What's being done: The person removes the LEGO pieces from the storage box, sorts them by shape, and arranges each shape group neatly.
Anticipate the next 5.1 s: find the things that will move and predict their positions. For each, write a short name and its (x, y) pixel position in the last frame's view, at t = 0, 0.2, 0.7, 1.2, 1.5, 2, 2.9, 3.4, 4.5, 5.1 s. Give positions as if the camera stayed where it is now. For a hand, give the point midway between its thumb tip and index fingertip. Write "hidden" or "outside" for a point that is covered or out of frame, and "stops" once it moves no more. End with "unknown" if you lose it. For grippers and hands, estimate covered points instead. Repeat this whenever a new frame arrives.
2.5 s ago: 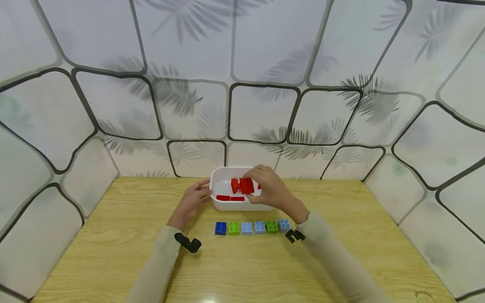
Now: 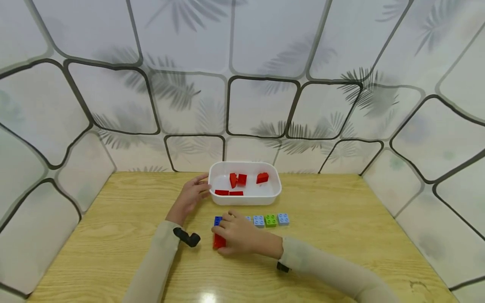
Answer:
right hand: (214, 241) (214, 241) (214, 242) (214, 242) (214, 241) (221, 225) (258, 175) (263, 174) (239, 180) (239, 183)

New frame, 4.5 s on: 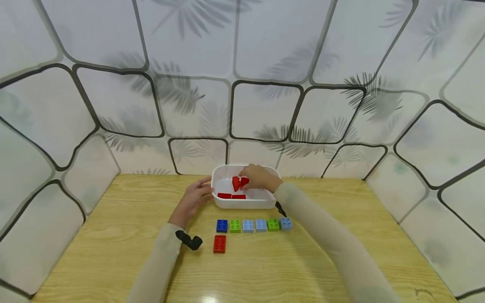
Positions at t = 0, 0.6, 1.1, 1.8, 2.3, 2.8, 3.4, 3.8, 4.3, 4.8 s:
red curved LEGO brick: (244, 182) (244, 183) (248, 185) (248, 183) (249, 185) (243, 213) (240, 242) (241, 248) stops
right hand: (241, 183) (241, 186) (245, 185) (248, 182) (247, 186) (243, 215) (239, 241) (239, 247) stops

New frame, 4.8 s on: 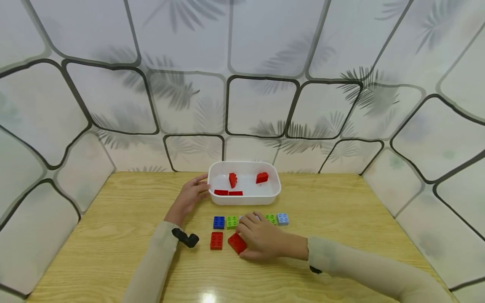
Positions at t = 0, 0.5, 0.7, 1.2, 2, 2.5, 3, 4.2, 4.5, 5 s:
right hand: (237, 243) (233, 244) (233, 245) (229, 242) (225, 240) (225, 238) (227, 224) (234, 176) (232, 179) (230, 180)

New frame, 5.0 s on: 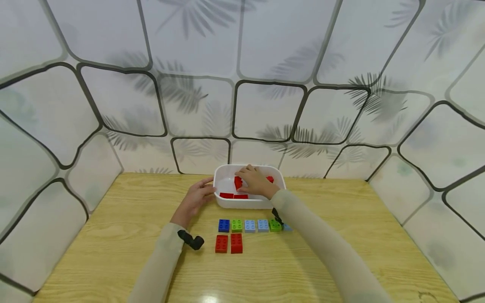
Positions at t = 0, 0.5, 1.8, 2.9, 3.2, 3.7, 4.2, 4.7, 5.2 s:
red curved LEGO brick: (238, 183) (239, 183) (246, 180) (251, 212) (253, 226) (253, 240) stops
right hand: (236, 182) (236, 183) (243, 182) (250, 212) (252, 225) (251, 241) stops

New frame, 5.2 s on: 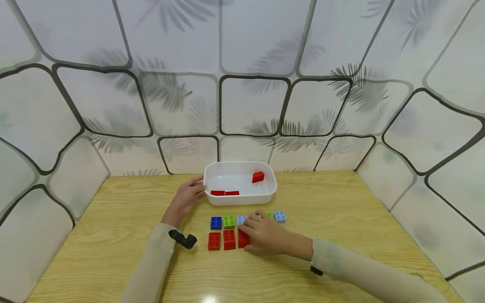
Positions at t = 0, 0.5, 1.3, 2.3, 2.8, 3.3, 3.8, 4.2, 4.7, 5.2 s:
red curved LEGO brick: (258, 177) (258, 177) (258, 177) (258, 177) (258, 177) (257, 177) (255, 179) (255, 179) (254, 179) (250, 186)
right hand: (240, 239) (240, 240) (240, 227) (251, 175) (255, 175) (253, 177) (253, 179) (251, 180) (251, 180) (248, 188)

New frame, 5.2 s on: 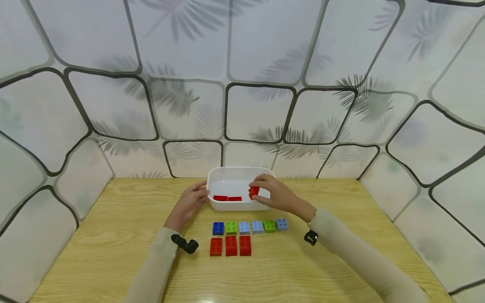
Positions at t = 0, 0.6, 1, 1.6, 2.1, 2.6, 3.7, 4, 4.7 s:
red curved LEGO brick: (254, 192) (256, 215) (259, 233) (260, 244) stops
right hand: (251, 193) (252, 219) (256, 235) (258, 247) (258, 248) (258, 246) (254, 233) (250, 215) (239, 192)

